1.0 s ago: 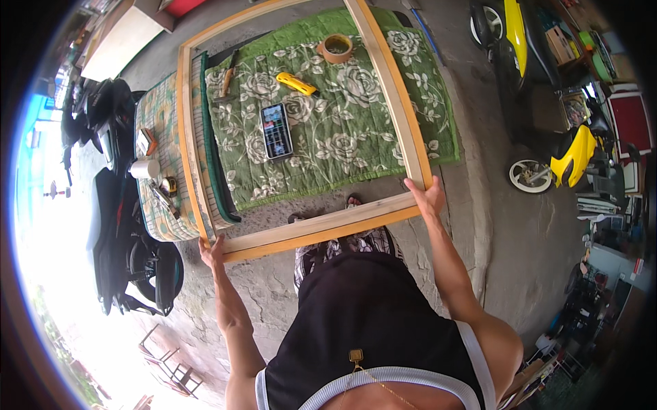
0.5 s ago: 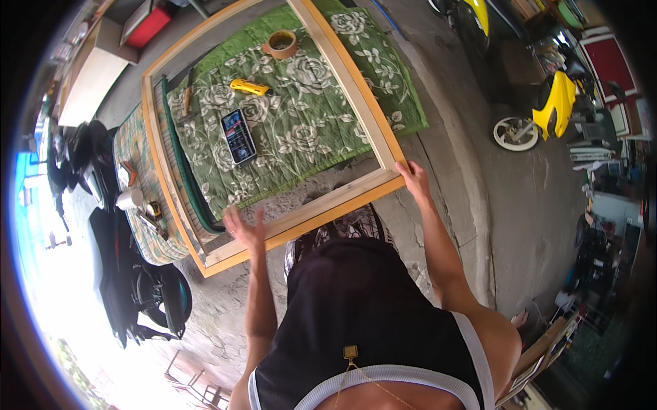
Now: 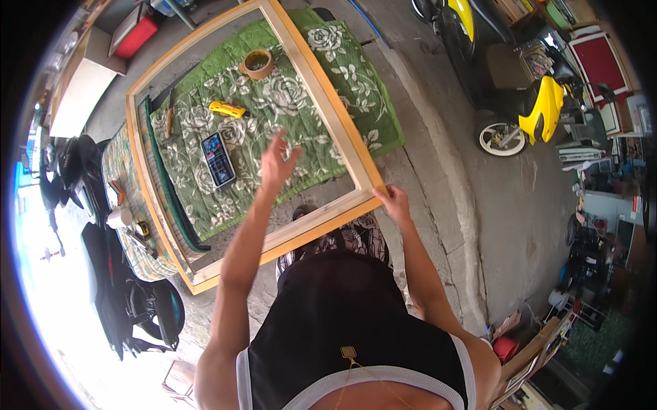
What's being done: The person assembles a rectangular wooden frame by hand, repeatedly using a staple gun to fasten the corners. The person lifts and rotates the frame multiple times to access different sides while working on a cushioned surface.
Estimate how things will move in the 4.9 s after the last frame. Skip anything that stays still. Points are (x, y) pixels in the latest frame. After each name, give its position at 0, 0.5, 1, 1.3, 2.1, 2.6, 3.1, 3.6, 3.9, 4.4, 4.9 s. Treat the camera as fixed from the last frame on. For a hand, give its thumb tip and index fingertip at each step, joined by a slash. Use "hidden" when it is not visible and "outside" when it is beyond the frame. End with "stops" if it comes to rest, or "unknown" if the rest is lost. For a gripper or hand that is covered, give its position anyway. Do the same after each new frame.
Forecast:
rectangular wooden frame: (246, 143) (236, 156) (241, 175) (247, 163) (242, 143) (249, 151) (239, 146) (228, 150) (243, 146) (253, 149) (258, 148)
brown tape roll: (258, 64) (252, 78) (295, 204) (296, 275) (328, 297) (350, 271) (352, 235) (312, 173) (296, 154) stops
wooden-handled hammer: (168, 122) (168, 122) (168, 122) (168, 122) (168, 122) (168, 122) (168, 122) (168, 122) (168, 122) (167, 121) (216, 141)
left hand: (301, 150)/(283, 129) (259, 92)/(250, 91) (304, 224)/(298, 226) (310, 282)/(306, 284) (340, 299)/(337, 299) (364, 273)/(360, 275) (369, 235)/(365, 239) (330, 182)/(323, 184) (311, 166)/(298, 161) (181, 136)/(164, 134) (230, 158)/(230, 154)
right hand: (374, 190)/(379, 191) (381, 199)/(383, 184) (362, 205)/(358, 192) (360, 192)/(360, 186) (359, 186)/(356, 178) (360, 196)/(355, 190) (356, 193)/(353, 186) (361, 191)/(354, 180) (372, 190)/(365, 178) (375, 199)/(372, 188) (365, 175)/(371, 146)

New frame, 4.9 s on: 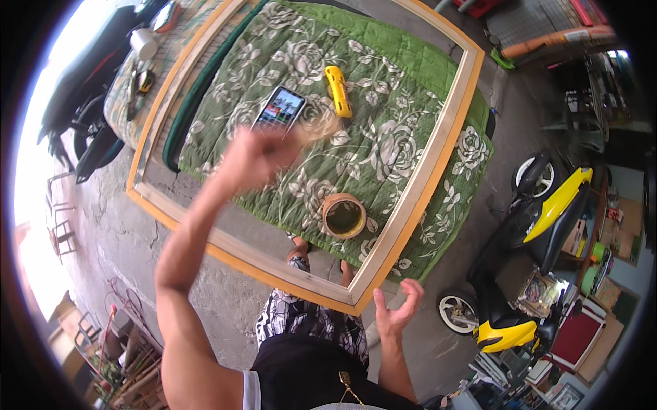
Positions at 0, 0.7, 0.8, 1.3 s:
rectangular wooden frame: (313, 143) (313, 143) (324, 144) (326, 136)
wooden-handled hammer: (308, 135) (377, 301) (385, 309) (399, 317)
left hand: (295, 155)/(299, 147) (313, 296)/(335, 279) (309, 292)/(337, 269) (310, 291)/(341, 266)
right hand: (371, 293)/(402, 281) (391, 304)/(393, 293) (394, 310)/(395, 298) (390, 312)/(395, 304)

